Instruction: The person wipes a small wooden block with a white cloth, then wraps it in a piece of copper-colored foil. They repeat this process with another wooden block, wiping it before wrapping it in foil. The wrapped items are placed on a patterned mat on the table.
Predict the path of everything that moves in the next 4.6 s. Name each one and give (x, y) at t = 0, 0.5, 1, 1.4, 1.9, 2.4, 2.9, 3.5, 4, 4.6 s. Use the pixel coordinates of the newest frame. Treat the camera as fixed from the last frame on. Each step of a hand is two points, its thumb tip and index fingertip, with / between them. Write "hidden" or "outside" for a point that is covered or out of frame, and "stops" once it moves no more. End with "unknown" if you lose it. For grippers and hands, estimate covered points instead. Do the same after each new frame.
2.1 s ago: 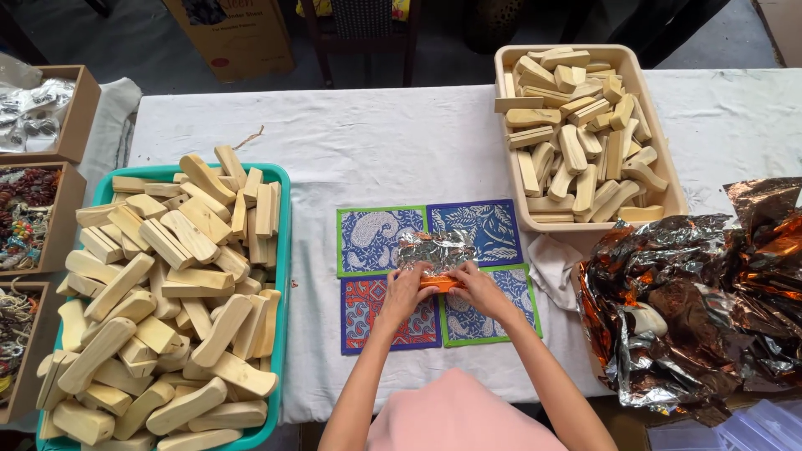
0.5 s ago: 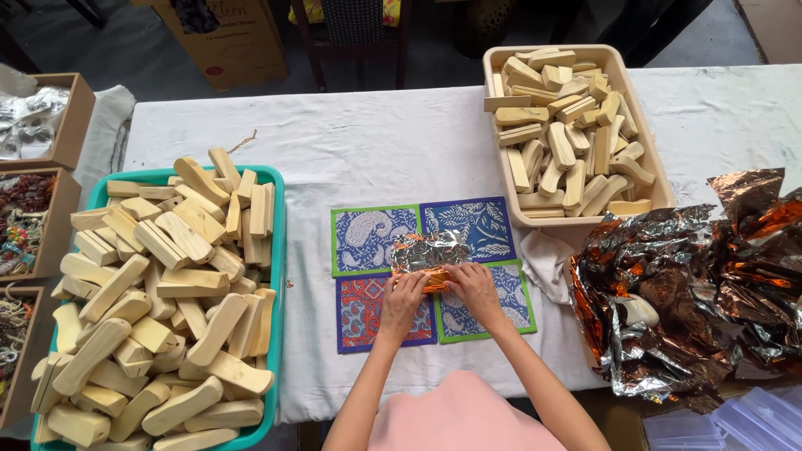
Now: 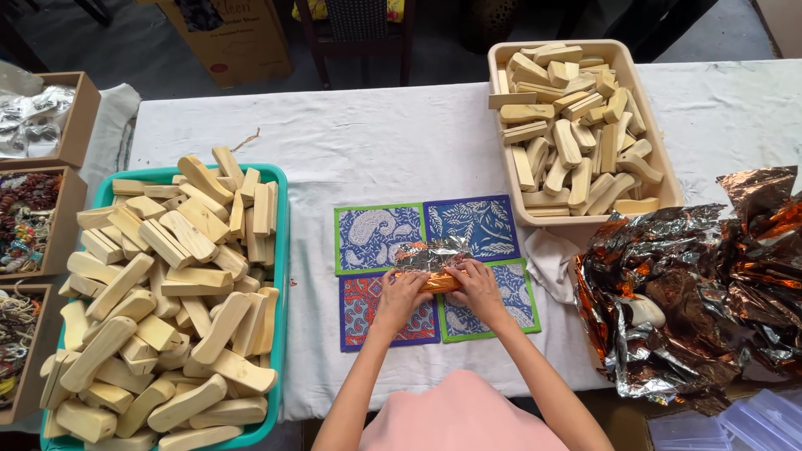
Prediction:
copper foil wrap: (434, 268) (430, 267) (427, 268) (432, 272) (431, 273) (432, 275) (443, 282) (444, 276) (436, 288) (436, 294)
left hand: (428, 296)/(429, 272) (413, 296)/(414, 272) (426, 293)/(422, 278) (423, 283)/(423, 274) (417, 274)/(417, 267) (437, 295)/(439, 270) (437, 289)/(439, 271) (433, 293)/(430, 273) (435, 295)/(429, 280) (439, 304)/(440, 289)
right hand: (452, 296)/(447, 267) (452, 289)/(450, 266) (449, 289)/(449, 268) (448, 290)/(449, 266) (446, 277)/(449, 263) (449, 278)/(451, 265) (444, 296)/(445, 269) (447, 285)/(464, 249) (451, 288)/(447, 285) (453, 291)/(457, 278)

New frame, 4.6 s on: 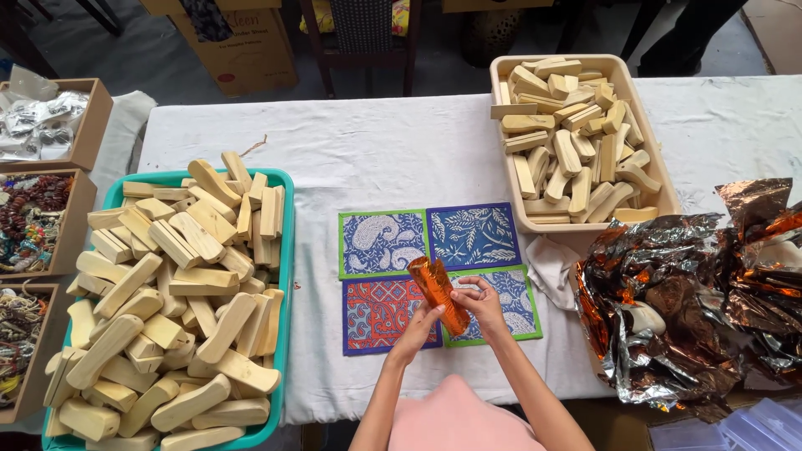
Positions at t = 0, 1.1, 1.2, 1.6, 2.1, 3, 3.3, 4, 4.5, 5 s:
copper foil wrap: (439, 296) (448, 301) (451, 300) (456, 299) (446, 296) (444, 298) (446, 300) (444, 294) (445, 289) (426, 265)
left hand: (441, 306)/(442, 292) (440, 311)/(444, 296) (440, 310)/(443, 295) (442, 308)/(445, 294) (441, 307)/(442, 292) (436, 307)/(438, 292) (437, 308)/(439, 293) (432, 309)/(438, 285) (429, 298)/(436, 276) (411, 284)/(406, 265)
right hand: (455, 293)/(459, 281) (456, 301)/(458, 292) (466, 297)/(467, 288) (480, 301)/(482, 297) (458, 310)/(452, 292) (458, 311)/(452, 291) (468, 296)/(473, 280) (460, 306)/(452, 283) (458, 302)/(455, 273) (477, 282)/(498, 259)

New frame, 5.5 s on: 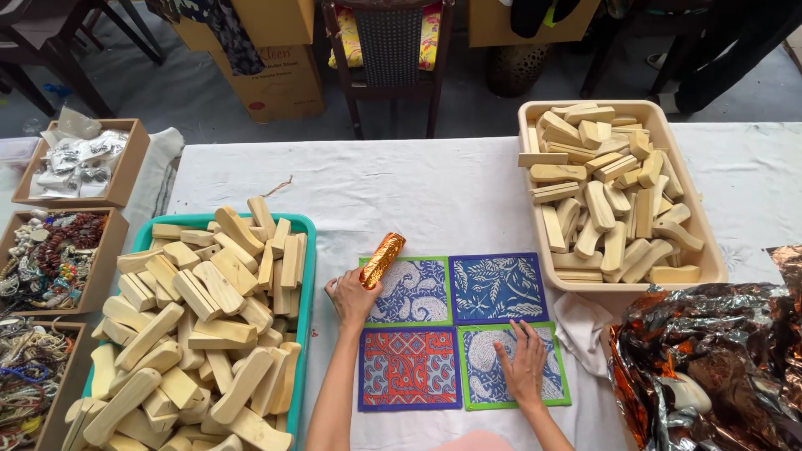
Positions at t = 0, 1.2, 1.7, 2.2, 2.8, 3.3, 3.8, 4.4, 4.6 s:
white cloth: (581, 328) (581, 328) (581, 328) (503, 353) (474, 382) (473, 382) (475, 384) (469, 346) (512, 364)
small wooden block: hidden hidden hidden hidden hidden hidden (498, 304) (478, 341) (472, 351)
left hand: (379, 283)/(365, 268) (385, 342)/(359, 327) (471, 384)/(463, 354) (470, 373)/(461, 353) (468, 367)/(463, 361) (467, 365)/(462, 361) (468, 367)/(468, 367) (491, 378)/(474, 356) (540, 414)/(528, 389)
right hand: (496, 343)/(515, 321) (494, 346)/(514, 324) (518, 345)/(536, 323) (517, 367)/(519, 347) (570, 286)/(572, 274) (544, 237)/(560, 230) (506, 311)/(513, 299) (514, 358)/(485, 348) (531, 368)/(512, 357)

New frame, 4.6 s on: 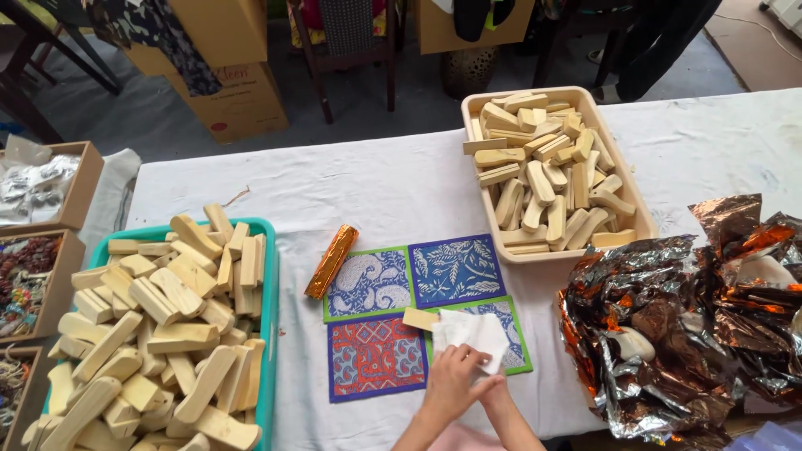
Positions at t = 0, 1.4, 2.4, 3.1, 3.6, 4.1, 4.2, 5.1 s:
white cloth: (472, 338) (496, 355) (426, 352) (461, 332) (434, 356) (444, 357) (447, 355) (439, 356)
small wooden block: hidden (473, 278) (413, 322) (452, 358) (414, 328) (417, 349) (419, 353) (411, 354)
left hand: (494, 375)/(481, 354) (465, 287)/(457, 280) (424, 363)/(396, 335) (441, 374)/(437, 357) (432, 369)/(394, 336) (416, 356)/(405, 334) (419, 359)/(408, 339) (417, 362)/(402, 333)
right hand: (494, 343)/(476, 335) (515, 364)/(494, 356) (429, 334)/(423, 327) (459, 319)/(457, 315) (432, 341)/(426, 341) (437, 341)/(431, 347) (438, 339)/(433, 344) (434, 347)/(429, 350)

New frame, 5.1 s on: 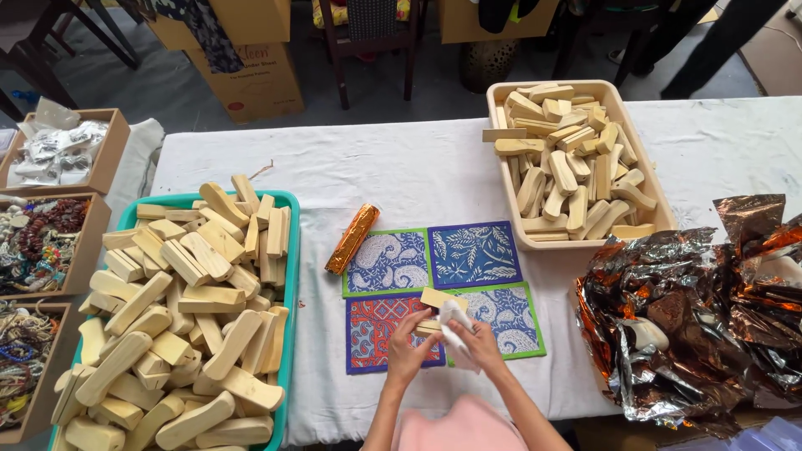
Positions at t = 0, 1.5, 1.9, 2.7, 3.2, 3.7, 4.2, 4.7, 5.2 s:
white cloth: (456, 332) (459, 319) (460, 327) (443, 325) (474, 312) (464, 302) (445, 333) (470, 315) (482, 297)
small wooden block: (430, 328) (450, 295) (436, 317) (431, 294) (456, 312) (467, 328) (422, 303) (439, 314) (468, 322)
left hand: (437, 335)/(424, 306) (462, 333)/(431, 296) (446, 332)/(429, 302) (449, 332)/(419, 306) (442, 326)/(439, 312) (472, 348)/(456, 319) (445, 333)/(410, 298) (429, 321)/(422, 313) (452, 333)/(451, 324)
right hand: (451, 323)/(446, 326) (467, 302)/(457, 299) (458, 311)/(451, 318) (453, 309)/(439, 308) (474, 294)/(465, 297) (465, 299)/(457, 295) (444, 316)/(437, 314) (468, 301)/(461, 300) (478, 287)/(472, 289)

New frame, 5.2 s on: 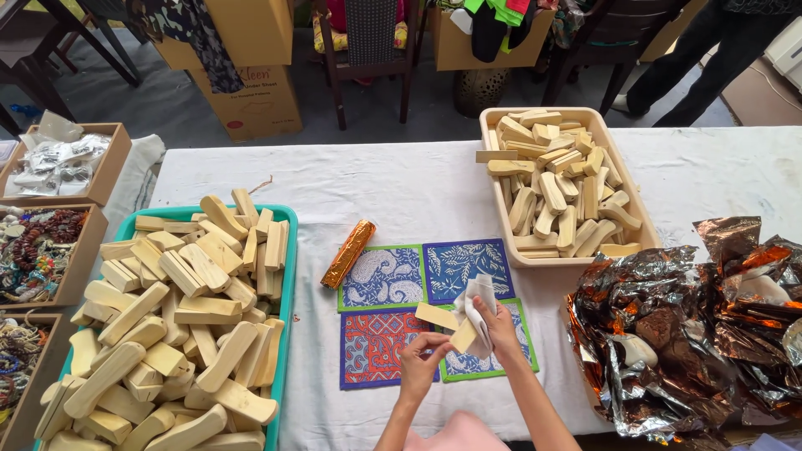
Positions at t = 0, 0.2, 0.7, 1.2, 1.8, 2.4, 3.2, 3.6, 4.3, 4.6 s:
white cloth: (477, 309) (466, 310) (450, 340) (474, 314) (452, 339) (487, 312) (454, 335) (461, 302) (456, 317) (471, 318)
small wooden block: (437, 316) (437, 316) (437, 316) (437, 316) (437, 316) (437, 316) (437, 316) (437, 316) (408, 318) (423, 326)
small wooden block: (464, 335) (463, 339) (422, 321) (475, 345) (433, 315) (480, 342) (427, 328) (427, 331) (416, 314) (422, 319)
left hand: (448, 345)/(447, 336) (461, 352)/(448, 330) (431, 331)/(403, 303) (476, 360)/(457, 324) (454, 352)/(414, 309) (473, 359)/(470, 344) (422, 329)/(411, 311) (415, 333)/(415, 323) (400, 326)/(400, 315) (426, 329)/(422, 312)
right hand: (474, 299)/(468, 301) (471, 301)/(458, 300) (447, 325)/(441, 324) (478, 305)/(467, 304) (452, 322)/(441, 322) (488, 304)/(478, 304) (450, 322)/(444, 325) (459, 297)/(459, 295) (455, 318)/(457, 304) (472, 321)/(470, 316)

